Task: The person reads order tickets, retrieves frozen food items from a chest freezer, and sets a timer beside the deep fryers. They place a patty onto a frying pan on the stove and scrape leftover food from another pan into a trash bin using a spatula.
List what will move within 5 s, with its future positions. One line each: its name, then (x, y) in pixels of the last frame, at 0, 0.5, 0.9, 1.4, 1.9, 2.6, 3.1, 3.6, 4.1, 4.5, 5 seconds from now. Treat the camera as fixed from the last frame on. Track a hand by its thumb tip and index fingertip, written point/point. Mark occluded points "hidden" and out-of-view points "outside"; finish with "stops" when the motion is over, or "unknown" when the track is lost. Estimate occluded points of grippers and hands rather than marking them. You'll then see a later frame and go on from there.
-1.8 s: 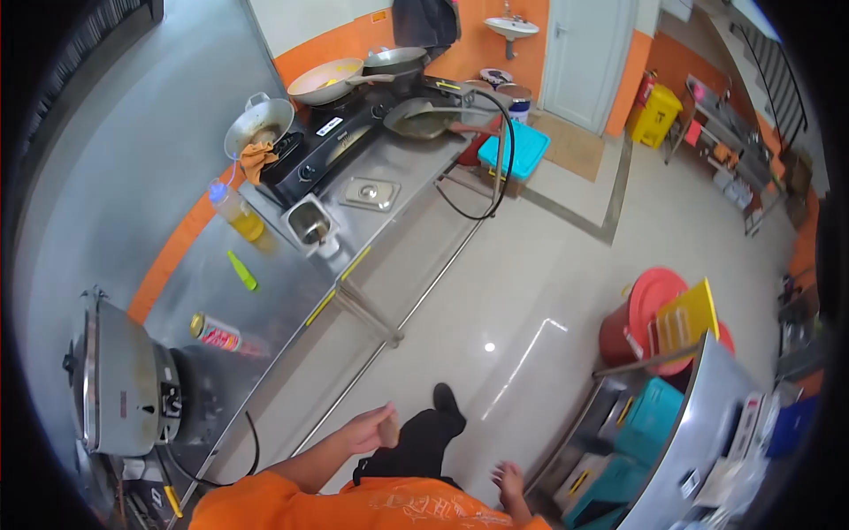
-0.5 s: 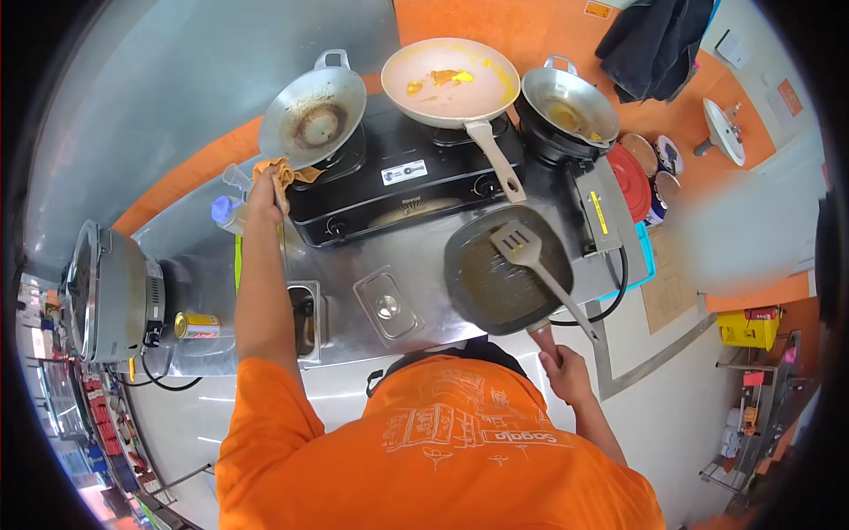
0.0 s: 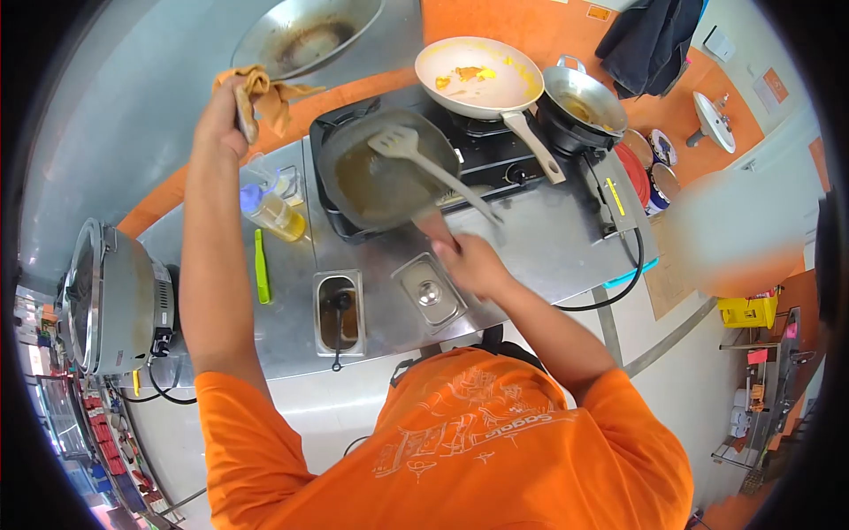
round brown patty: (247, 119) (296, 77) (556, 109) (580, 129) (524, 320) (301, 441) (307, 380) (322, 236) (346, 129) stops
square dark grill pan with brown handle: (387, 168) (347, 124) stops
grey slotted spatula: (427, 164) (381, 126) (379, 127) (379, 127) (379, 127) (379, 127) (379, 127) (393, 112) (391, 135) (372, 132) (384, 142)
stained silver wok: (308, 36) (413, 8) (599, 78) (589, 101) stops
orange cloth: (267, 95) (343, 54) (566, 76) (570, 110) (588, 150) stops
left hand: (246, 74)/(254, 76) (334, 11)/(333, 23) (585, 74)/(581, 80) (594, 102)/(591, 106) (543, 250)/(563, 262) (271, 412)/(292, 410) (299, 384)/(275, 358) (368, 139)/(335, 116) (310, 407)/(291, 399) (423, 486)/(417, 484) (408, 502)/(398, 497)
right hand: (438, 245)/(448, 254) (368, 170)/(370, 194) (540, 290)/(532, 294) (600, 278)/(587, 276) (410, 233)/(399, 245) (371, 219)/(384, 230) (382, 249)/(390, 240) (416, 130)/(424, 131) (427, 155)/(436, 148) (395, 141)/(407, 141) (517, 166)/(540, 146)

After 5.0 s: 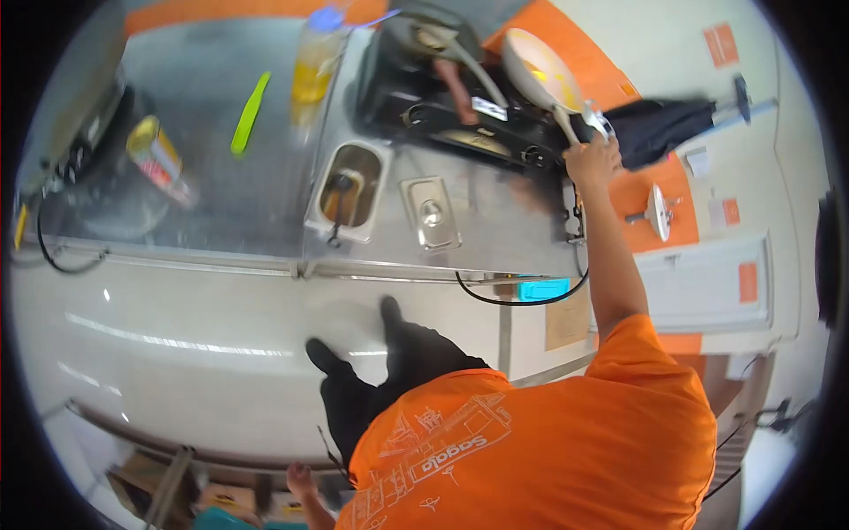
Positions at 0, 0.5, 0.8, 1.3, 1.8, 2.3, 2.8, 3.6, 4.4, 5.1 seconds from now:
grey slotted spatula: (470, 64) (470, 64) (470, 64) (470, 64) (470, 64) (470, 64) (470, 64) (470, 64) (488, 51) (651, 352)
pale pink frying pan: (543, 72) (559, 62) (610, 154) (628, 324) (647, 369) (658, 384) (620, 359) (545, 408) (381, 441) (675, 301)
yellow-orange food scraps: (537, 73) (562, 58) (627, 126) (633, 303) (632, 375) (628, 376) (625, 377) (555, 419) (389, 461) (649, 284)
left hand: (307, 469)/(294, 461) (363, 432)/(348, 426) (643, 335)/(655, 322) (647, 325)/(657, 313) (634, 375)/(633, 372) (650, 402)/(643, 400) (650, 374)/(642, 372) (594, 403)/(584, 405) (455, 450)/(463, 455) (645, 407)/(641, 418)
right hand: (578, 140)/(596, 137) (580, 150)/(581, 158) (640, 304)/(636, 302) (635, 401)/(631, 398) (640, 415)/(638, 417) (652, 407)/(652, 409) (645, 395)/(644, 394) (605, 395)/(603, 392) (502, 65)/(491, 83) (647, 386)/(639, 383)

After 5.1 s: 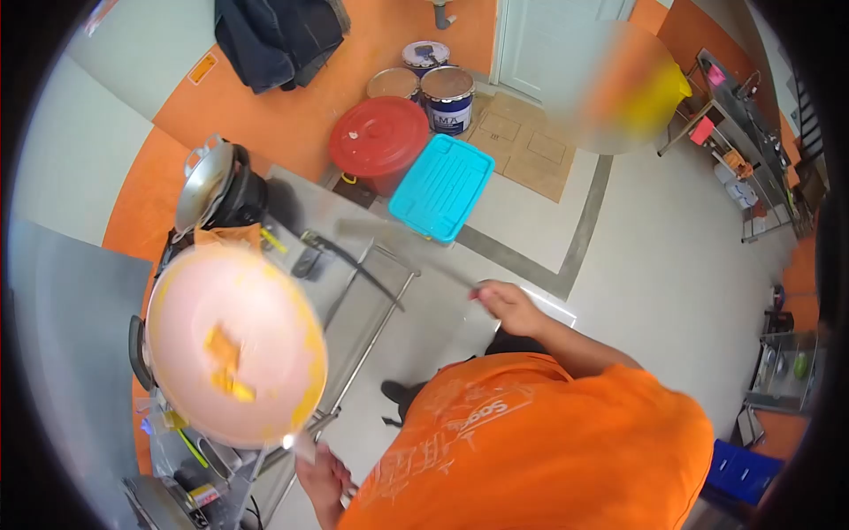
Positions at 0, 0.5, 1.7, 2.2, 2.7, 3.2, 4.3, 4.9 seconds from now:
grey slotted spatula: (424, 261) (650, 100) (723, 69) (742, 62) (723, 63) (702, 49) (692, 35) (699, 38)
pale pink frying pan: (236, 344) (593, 108) (714, 85) (711, 54) (700, 52) (674, 45) (662, 43) (662, 43)
yellow-orange food scraps: (227, 362) (580, 104) (711, 82) (707, 55) (698, 55) (677, 53) (677, 43) (683, 44)
left hand: (322, 441)/(327, 454) (588, 164)/(582, 168) (698, 78)/(696, 81) (699, 51)/(697, 53) (696, 58)/(693, 59) (680, 59)/(676, 60) (669, 59)/(665, 59) (665, 57)/(661, 56)
right hand: (480, 294)/(472, 297) (660, 138)/(655, 134) (740, 84)/(738, 80) (746, 57)/(746, 55) (736, 78)/(732, 71) (711, 75)/(706, 68) (686, 54)/(683, 52) (688, 56)/(687, 57)

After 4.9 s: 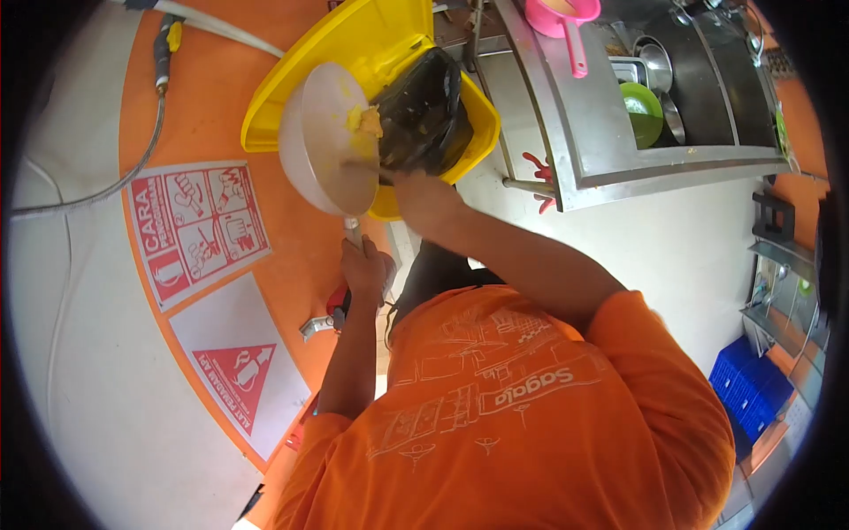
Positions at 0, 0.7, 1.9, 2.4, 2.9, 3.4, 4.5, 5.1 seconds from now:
grey slotted spatula: (378, 171) (372, 182) (409, 122) (407, 92) (414, 118) (404, 108) (374, 107) (392, 115)
pale pink frying pan: (330, 139) (346, 143) (333, 139) (338, 142) (317, 129) (312, 133) (323, 136) (311, 156)
left hand: (365, 236)/(356, 242) (373, 234)/(364, 243) (366, 235)/(363, 239) (364, 240)/(364, 244) (356, 225)/(349, 228) (354, 220)/(349, 223) (357, 230)/(356, 234) (360, 242)/(359, 248)
right hand: (412, 208)/(412, 203) (390, 219)/(391, 200) (454, 142)/(430, 116) (469, 115)/(438, 92) (471, 128)/(443, 117) (475, 112)/(437, 103) (435, 122)/(432, 121) (435, 122)/(432, 123)

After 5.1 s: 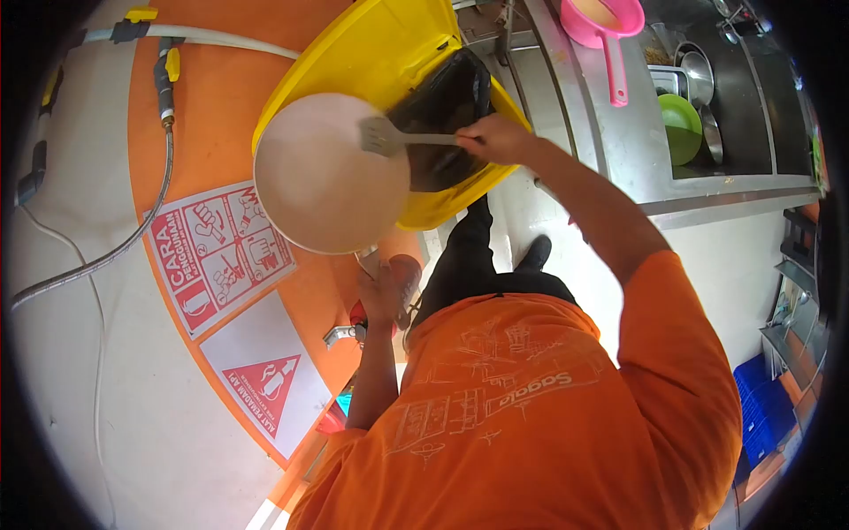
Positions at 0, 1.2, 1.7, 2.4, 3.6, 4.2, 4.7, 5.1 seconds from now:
grey slotted spatula: (413, 138) (418, 191) (469, 172) hidden (366, 528) (327, 509) stops
pale pink frying pan: (332, 174) (352, 159) (349, 166) (435, 444) outside (327, 508) stops
left hand: (382, 263)/(381, 267) (418, 274)/(414, 278) (429, 295)/(417, 294) (489, 474)/(487, 466) outside (343, 519)/(345, 520) (344, 519)/(346, 515) outside
right hand: (458, 147)/(456, 146) (509, 243)/(516, 231) (523, 271)/(531, 258) (526, 386)/(533, 377) (368, 518)/(380, 514) (357, 511)/(359, 508) (347, 500)/(348, 501) (350, 504)/(350, 502)

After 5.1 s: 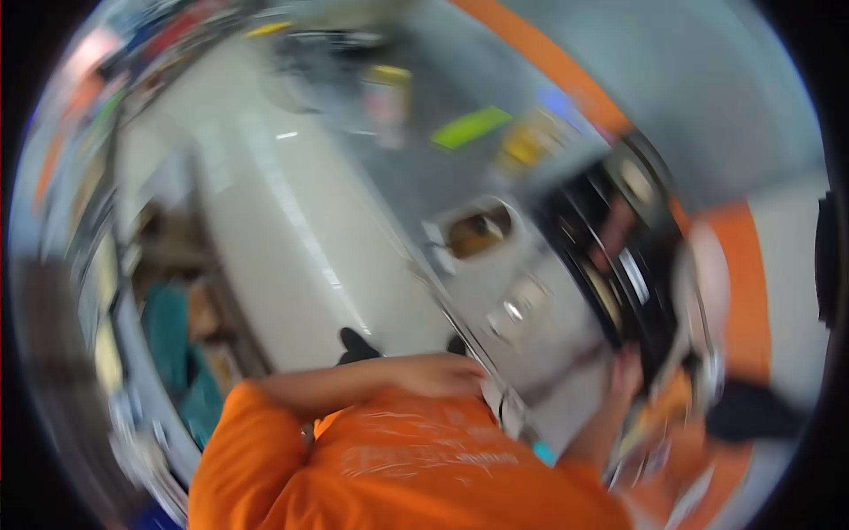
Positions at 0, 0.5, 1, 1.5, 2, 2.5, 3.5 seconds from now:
left hand: (480, 388)/(483, 384) (235, 373)/(235, 373) (242, 371)/(242, 366) (188, 250)/(188, 249) (157, 136)/(157, 137) (167, 145)/(169, 150) (109, 142)/(110, 145)
right hand: (634, 352)/(631, 346) (643, 354)/(637, 352) (609, 360)/(614, 370) (323, 176)/(328, 181) (235, 81)/(237, 82) (164, 51)/(164, 51) (84, 116)/(82, 119)

